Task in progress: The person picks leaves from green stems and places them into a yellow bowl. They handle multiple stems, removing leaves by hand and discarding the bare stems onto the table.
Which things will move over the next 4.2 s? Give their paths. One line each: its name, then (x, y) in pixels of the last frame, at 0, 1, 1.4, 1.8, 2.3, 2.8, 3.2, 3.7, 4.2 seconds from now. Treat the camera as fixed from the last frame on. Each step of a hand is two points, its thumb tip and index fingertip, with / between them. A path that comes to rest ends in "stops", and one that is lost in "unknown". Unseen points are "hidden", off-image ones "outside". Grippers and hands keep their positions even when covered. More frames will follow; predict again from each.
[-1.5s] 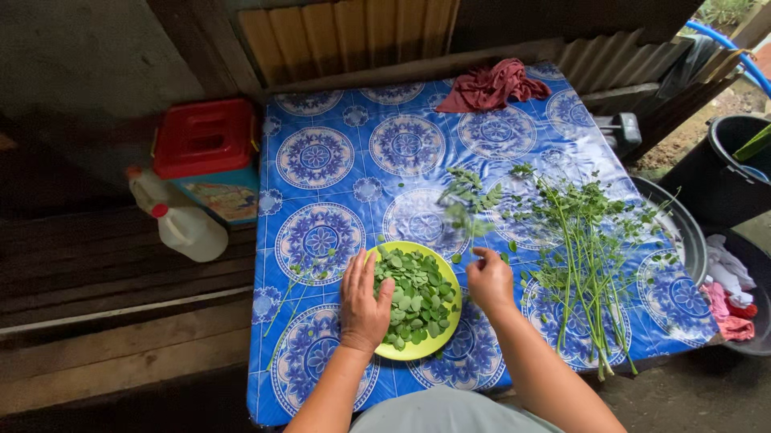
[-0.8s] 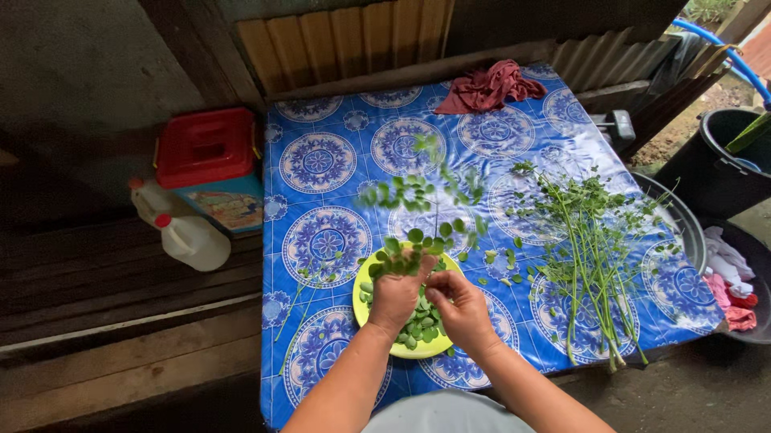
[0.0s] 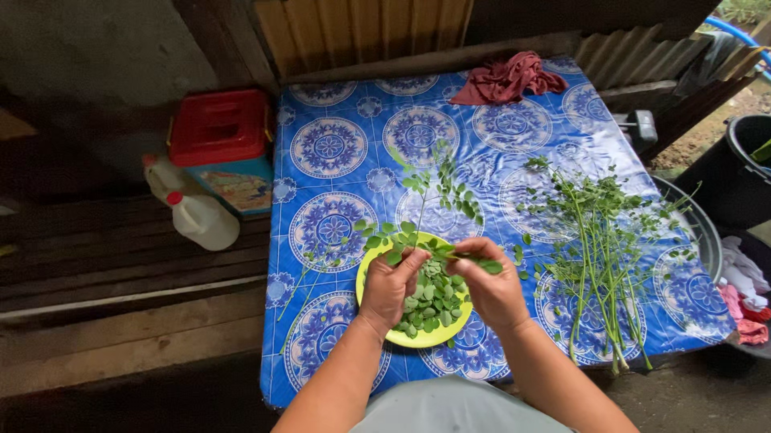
leafy green sprig: (422, 216) (428, 230) (428, 231) (425, 232) (408, 229) (410, 226) (398, 222) stops
left hand: (421, 254)/(425, 259) (420, 271)/(423, 264) (421, 273)/(422, 265) (419, 273)/(420, 269) (409, 265)/(409, 263) (406, 260)/(402, 258) (401, 256)/(400, 258) (408, 258)/(407, 260) (398, 257)/(390, 262)
right hand: (460, 263)/(459, 249) (441, 254)/(438, 257) (446, 257)/(441, 258) (435, 264)/(431, 264) (434, 265)/(428, 261) (441, 248)/(438, 242) (424, 271)/(417, 268) (423, 263)/(427, 268) (417, 278)/(424, 284)

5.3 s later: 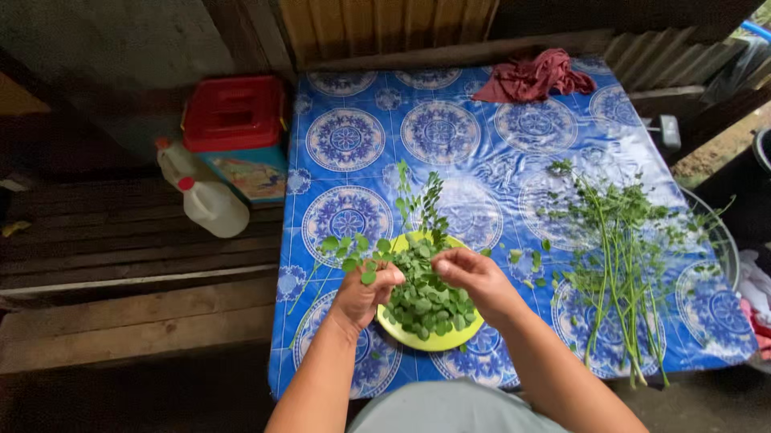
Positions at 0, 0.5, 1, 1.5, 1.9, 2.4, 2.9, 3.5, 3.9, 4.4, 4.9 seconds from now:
leafy green sprig: (402, 226) (388, 221) (380, 221) (379, 222) (391, 228) (401, 223) (444, 247) (482, 290) (490, 301) stops
left hand: (397, 275)/(397, 276) (390, 270)/(385, 272) (383, 267)/(378, 271) (384, 268)/(375, 272) (391, 269)/(383, 273) (396, 264)/(389, 266) (408, 267)/(411, 260) (420, 259)/(424, 266) (426, 264)/(428, 270) (417, 261)/(422, 263) (422, 269)/(426, 273)
right hand: (446, 269)/(439, 268) (440, 269)/(439, 270) (439, 270)/(437, 274) (435, 271)/(435, 276) (429, 274)/(432, 278) (433, 276)/(433, 276) (438, 277)/(441, 271) (494, 273)/(468, 275) (446, 255)/(443, 260) (437, 261)/(437, 260) (439, 263)/(431, 257)

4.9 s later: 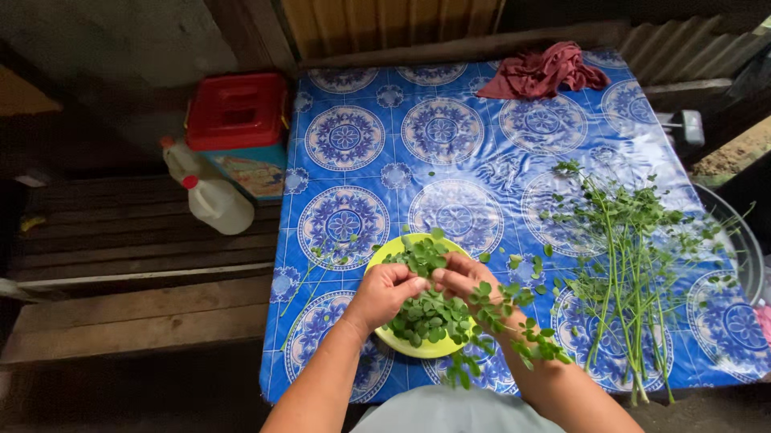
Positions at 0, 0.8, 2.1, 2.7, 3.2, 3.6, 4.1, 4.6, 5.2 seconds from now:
leafy green sprig: (490, 315) (499, 330) (490, 319) (486, 324) (485, 322) (486, 323) (462, 299) (451, 275) (412, 245)
left hand: (423, 283)/(426, 287) (428, 293)/(428, 300) (416, 278)/(418, 281) (412, 289)/(412, 293) (413, 293)/(413, 296) (412, 291)/(412, 296) (386, 273)/(390, 275) (434, 303)/(435, 301) (399, 263)/(403, 268)
right hand: (440, 276)/(433, 268) (445, 276)/(433, 274) (450, 260)/(448, 266) (453, 255)/(445, 273) (443, 256)/(445, 263) (436, 259)/(435, 268) (463, 295)/(430, 266) (447, 292)/(438, 275) (465, 261)/(442, 266)

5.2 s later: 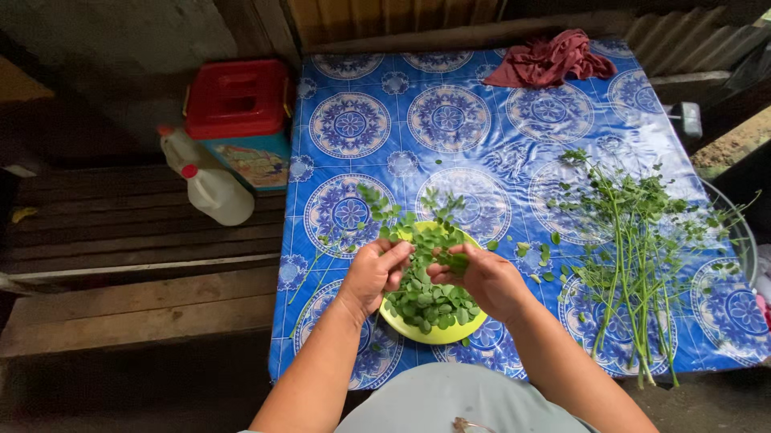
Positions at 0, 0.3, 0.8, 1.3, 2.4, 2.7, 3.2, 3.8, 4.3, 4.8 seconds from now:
leafy green sprig: (419, 229) (417, 225) (413, 223) (415, 222) (397, 217) (395, 216) (393, 215) (402, 219) (393, 216) (403, 226)
left hand: (406, 245)/(410, 251) (397, 241)/(400, 247) (394, 243)/(396, 249) (392, 243)/(395, 250) (379, 236)/(380, 244) (377, 237)/(377, 245) (373, 236)/(375, 242) (383, 243)/(383, 250) (378, 238)/(380, 244) (387, 243)/(389, 250)
right hand: (471, 244)/(449, 250) (464, 249)/(442, 254) (459, 248)/(452, 249) (459, 242)/(454, 246) (454, 250)/(451, 254) (449, 257)/(443, 253) (440, 266)/(433, 256) (439, 255)/(433, 259) (432, 272)/(432, 258) (438, 266)/(435, 271)

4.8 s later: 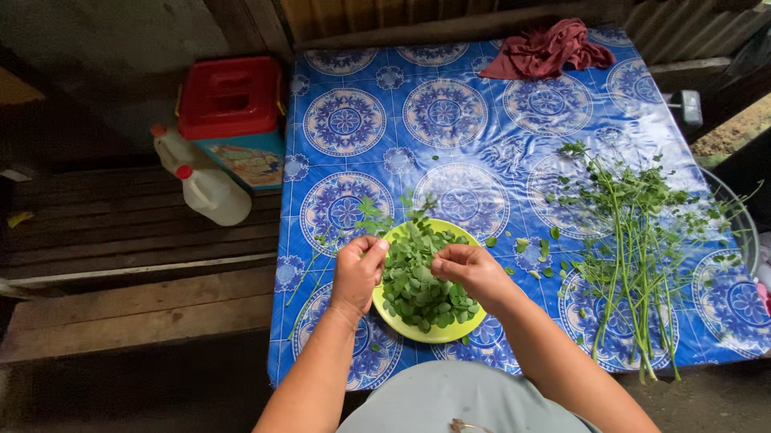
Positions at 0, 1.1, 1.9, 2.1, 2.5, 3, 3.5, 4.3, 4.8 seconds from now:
leafy green sprig: (400, 225) (429, 237) (429, 238) (429, 237) (422, 233) (418, 229) (424, 232) (424, 234) (439, 249)
left hand: (384, 243)/(386, 250) (405, 259)/(406, 265) (405, 256)/(405, 261) (406, 257)/(407, 262) (400, 253)/(401, 258) (399, 249)/(400, 253) (405, 252)/(407, 258) stops
right hand: (437, 265)/(433, 269) (441, 247)/(434, 246) (437, 256)/(428, 255) (433, 257)/(426, 260) (439, 255)/(437, 263) (429, 274)/(432, 277) (431, 268)/(428, 266) (430, 277)/(432, 275) (456, 271)/(449, 276)

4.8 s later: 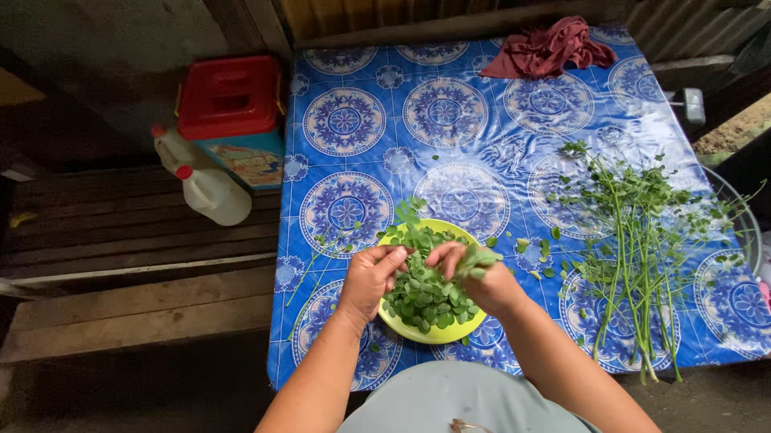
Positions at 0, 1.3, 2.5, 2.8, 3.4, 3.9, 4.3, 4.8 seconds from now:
leafy green sprig: (440, 249) (436, 269) (419, 281) (417, 284) (420, 279) stops
left hand: (402, 252)/(409, 257) (414, 265)/(416, 272) (412, 270)/(416, 277) (417, 270)/(420, 271) (412, 266)/(417, 267) (415, 269)/(419, 272) stops
right hand: (457, 271)/(450, 276) (428, 266)/(430, 272) (443, 267)/(444, 270) (438, 254)/(438, 245) (441, 263)/(431, 260) (434, 271)/(432, 271) (435, 262)/(432, 263) (436, 260)/(436, 264)

